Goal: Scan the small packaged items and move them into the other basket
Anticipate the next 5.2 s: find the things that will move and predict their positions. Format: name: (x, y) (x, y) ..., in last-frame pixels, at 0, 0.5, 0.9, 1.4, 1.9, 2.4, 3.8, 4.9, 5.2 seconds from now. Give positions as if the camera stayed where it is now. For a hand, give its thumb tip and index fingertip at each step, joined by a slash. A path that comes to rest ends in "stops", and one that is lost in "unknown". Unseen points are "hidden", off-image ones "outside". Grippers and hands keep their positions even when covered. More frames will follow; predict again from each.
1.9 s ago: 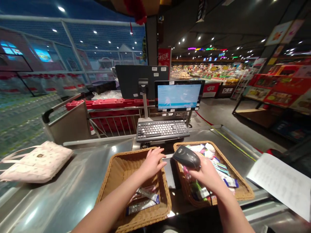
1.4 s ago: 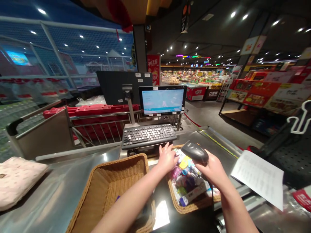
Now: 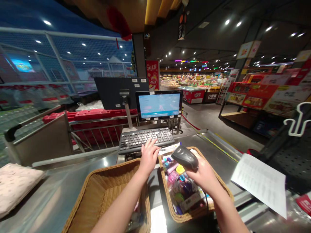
black handheld barcode scanner: (185, 157) (177, 160) (172, 162) (161, 163) (148, 170) (144, 175) (205, 165) (217, 160) (216, 159)
long white packet with blue ends: (168, 150) (161, 148) (156, 149) (143, 157) (130, 179) (120, 192) (116, 197) stops
left hand: (158, 149)/(161, 153) (148, 150)/(151, 152) (142, 152)/(145, 155) (128, 159)/(132, 163) (116, 180)/(119, 184) (107, 191)/(109, 196) (179, 172)/(177, 165) (194, 172)/(195, 166) (192, 169)/(192, 166)
right hand: (188, 168)/(185, 163) (179, 171)/(175, 164) (174, 172)/(169, 164) (164, 174)/(159, 162) (153, 182)/(147, 172) (149, 186)/(144, 179) (205, 178)/(202, 167) (220, 172)/(215, 161) (217, 170)/(213, 159)

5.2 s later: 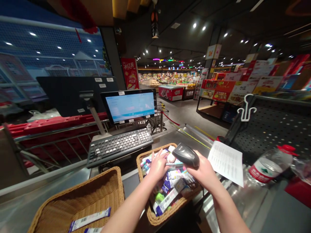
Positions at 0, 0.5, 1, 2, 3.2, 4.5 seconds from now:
black handheld barcode scanner: (186, 155) (176, 154) (162, 160) (135, 174) (123, 186) (175, 158)
flat teal pack with dark red stripe: (174, 164) (157, 149) (142, 150) (103, 171) (98, 227) (94, 230)
left hand: (169, 167)/(170, 164) (148, 152)/(149, 157) (134, 154)/(136, 159) (99, 175)/(102, 180) (89, 225)/(94, 224) (153, 174)/(152, 175)
right hand: (187, 165)/(184, 155) (177, 166)/(174, 155) (165, 172)/(160, 157) (140, 186)/(133, 174) (130, 197)/(119, 181) (177, 168)/(173, 152)

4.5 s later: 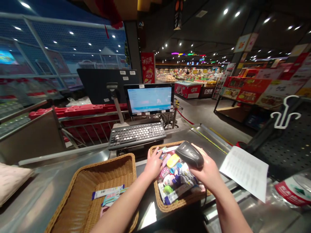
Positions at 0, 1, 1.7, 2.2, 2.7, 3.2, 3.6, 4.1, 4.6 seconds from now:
black handheld barcode scanner: (190, 154) (189, 154) (169, 155) (150, 161) (142, 165) (143, 167) (143, 167) (143, 167) (140, 169)
lilac oblong case: (163, 157) (162, 155) (142, 151) (117, 157) (105, 162) (107, 163) (108, 165) (107, 165) (104, 168)
left hand: (164, 165)/(163, 167) (159, 157)/(159, 161) (136, 156)/(138, 159) (111, 164)/(115, 168) (100, 170)/(104, 172) (100, 171)/(106, 173) (101, 172)/(106, 175) (100, 173)/(105, 177) (97, 175)/(101, 180)
right hand: (190, 164)/(188, 148) (190, 164)/(187, 148) (173, 166)/(167, 152) (156, 173)/(146, 158) (148, 178)/(138, 164) (148, 180)/(139, 164) (148, 180)/(140, 166) (148, 180)/(139, 167) (146, 181)/(136, 166)

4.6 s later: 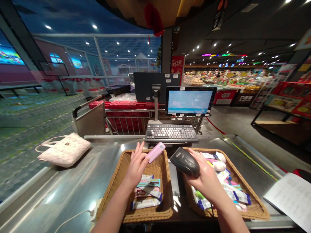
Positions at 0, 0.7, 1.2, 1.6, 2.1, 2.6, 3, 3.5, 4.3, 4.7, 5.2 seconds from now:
black handheld barcode scanner: (185, 162) (184, 160) (184, 158) (183, 158) (189, 160) (223, 160) (237, 161) (239, 163) (227, 157) (205, 158) (189, 162)
lilac oblong case: (155, 153) (155, 153) (154, 156) (153, 164) (152, 173) (151, 174) stops
small bright pink packaged item: (194, 173) (194, 173) (194, 173) (194, 173) (194, 173) (194, 173) (194, 173) (196, 172) (192, 152) (176, 143) (165, 141)
left hand: (148, 157)/(149, 163) (148, 156)/(148, 162) (148, 158)/(148, 164) (148, 163)/(148, 169) (149, 172)/(148, 176) (149, 170)/(148, 170) (191, 171)/(188, 164) (194, 176)/(193, 169) (186, 157)/(187, 151) (171, 147)/(172, 142) (160, 146)/(161, 140)
right hand: (191, 174)/(182, 159) (189, 172)/(181, 161) (189, 169)/(180, 156) (187, 169)/(180, 158) (193, 171)/(186, 156) (224, 170)/(220, 154) (238, 172)/(233, 155) (241, 174)/(235, 156) (228, 167)/(224, 152) (210, 168)/(202, 152) (196, 175)/(185, 159)

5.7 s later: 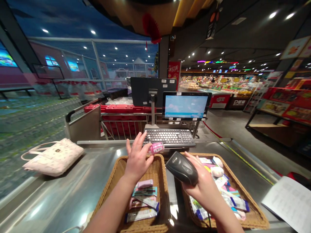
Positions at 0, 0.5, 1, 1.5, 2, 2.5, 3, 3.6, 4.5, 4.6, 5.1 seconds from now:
black handheld barcode scanner: (182, 168) (181, 167) (180, 167) (176, 166) (166, 168) (159, 171) (157, 171) (178, 169) (229, 165) stops
small bright pink packaged item: (156, 148) (153, 151) (149, 155) (146, 160) (145, 169) (144, 185) (128, 213) (128, 210) (128, 204) stops
small yellow packaged item: (207, 170) (207, 170) (207, 170) (207, 170) (207, 170) (207, 170) (207, 170) (207, 170) hidden hidden (201, 161)
left hand: (151, 153)/(152, 147) (147, 156)/(149, 150) (144, 159)/(145, 154) (141, 164)/(143, 158) (140, 174)/(141, 171) (140, 190)/(139, 188) (125, 215)/(134, 199) (162, 180)/(165, 169) (201, 170)/(206, 166) (201, 170)/(205, 166) (201, 164)/(202, 161)
right hand: (188, 181)/(178, 163) (187, 180)/(178, 163) (185, 179)/(177, 164) (181, 178)/(173, 165) (170, 179)/(164, 169) (163, 182)/(157, 169) (161, 182)/(157, 168) (182, 180)/(175, 163) (232, 177)/(224, 159) (234, 177)/(225, 158) (233, 175)/(225, 156)

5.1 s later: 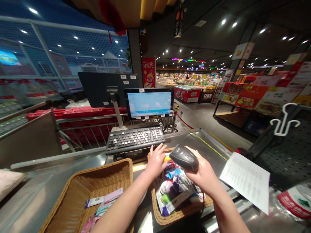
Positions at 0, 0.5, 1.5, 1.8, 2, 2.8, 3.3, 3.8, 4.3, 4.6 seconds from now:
black handheld barcode scanner: (184, 158) (183, 158) (162, 161) (153, 165) (149, 165) (130, 171) (122, 176) (117, 177) (116, 178) (112, 179)
small yellow packaged item: (167, 159) (164, 152) (135, 142) (127, 144) (122, 146) (102, 158) (97, 170) (97, 182) (94, 191) (95, 196)
left hand: (166, 161)/(168, 158) (159, 156)/(160, 155) (128, 148)/(129, 147) (119, 151)/(121, 150) (114, 153)/(116, 152) (92, 166)/(94, 165) (84, 178)/(87, 179) (84, 191)/(87, 190) (83, 200)/(87, 199) (85, 202)/(91, 200)
right hand: (186, 169)/(181, 151) (183, 169)/(180, 153) (164, 174)/(159, 156) (156, 177)/(151, 160) (152, 178)/(147, 161) (133, 183)/(128, 168) (124, 187)/(119, 172) (118, 190)/(116, 174) (117, 190)/(115, 176) (113, 190)/(112, 174)

